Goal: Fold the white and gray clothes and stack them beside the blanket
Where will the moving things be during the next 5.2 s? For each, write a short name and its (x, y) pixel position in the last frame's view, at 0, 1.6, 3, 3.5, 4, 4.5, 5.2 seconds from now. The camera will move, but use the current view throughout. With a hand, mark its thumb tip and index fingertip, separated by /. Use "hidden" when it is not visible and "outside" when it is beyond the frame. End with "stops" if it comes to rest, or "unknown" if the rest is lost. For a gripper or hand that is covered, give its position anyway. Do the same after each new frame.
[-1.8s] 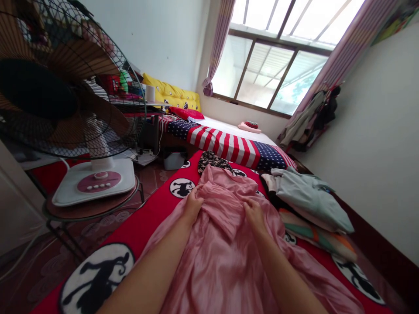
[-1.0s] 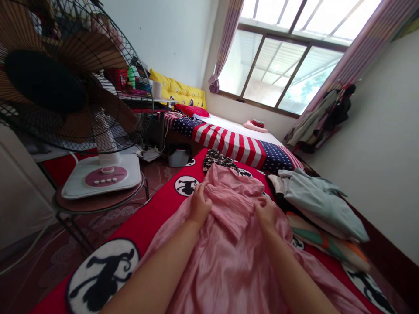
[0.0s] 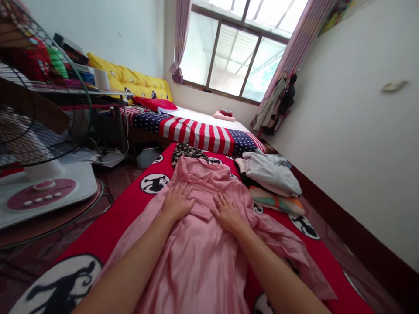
pink satin garment: (198, 231) (197, 262) (174, 230) (177, 215) (193, 205) (190, 208) (190, 207)
left hand: (194, 199)/(192, 187) (253, 182)/(249, 182) (159, 174)/(156, 172) (195, 183)/(195, 184) (190, 192)/(186, 189) (174, 190)/(175, 188) (181, 190)/(182, 186)
right hand: (211, 208)/(214, 196) outside/(245, 311) (171, 285)/(176, 243) (169, 294)/(156, 274) (236, 197)/(229, 177) (225, 177)/(225, 179) (215, 187)/(213, 184)

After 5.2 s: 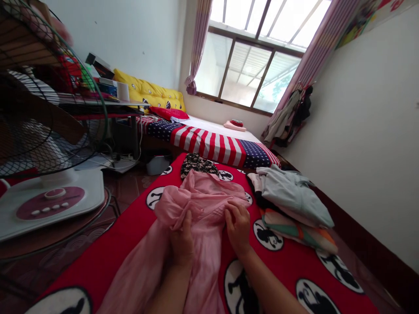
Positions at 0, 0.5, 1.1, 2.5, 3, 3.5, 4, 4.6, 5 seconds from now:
pink satin garment: (198, 234) (204, 234) (198, 250) (179, 278) (177, 274) (179, 273) (189, 271) (183, 269) (186, 269)
right hand: (228, 211)/(224, 206) (217, 207)/(222, 197) (202, 224)/(206, 208) (204, 224)/(208, 209) (205, 223)/(207, 209) (208, 225)/(206, 210) (216, 220)/(219, 207) (238, 209)/(235, 214) (231, 214)/(225, 221)

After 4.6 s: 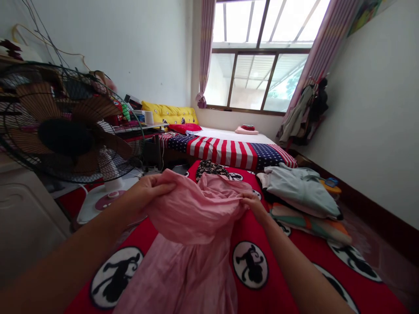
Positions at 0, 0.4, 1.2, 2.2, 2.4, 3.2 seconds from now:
pink satin garment: (198, 234) (199, 230) (207, 234) (212, 225) (212, 229) (195, 259)
left hand: (179, 187)/(180, 184) (195, 168)/(193, 166) (216, 207)/(219, 210) (218, 229)/(217, 206) (219, 228)/(216, 205) (132, 265)/(158, 253)
right hand: (240, 199)/(238, 203) (231, 199)/(228, 206) (228, 204)/(222, 207) unknown

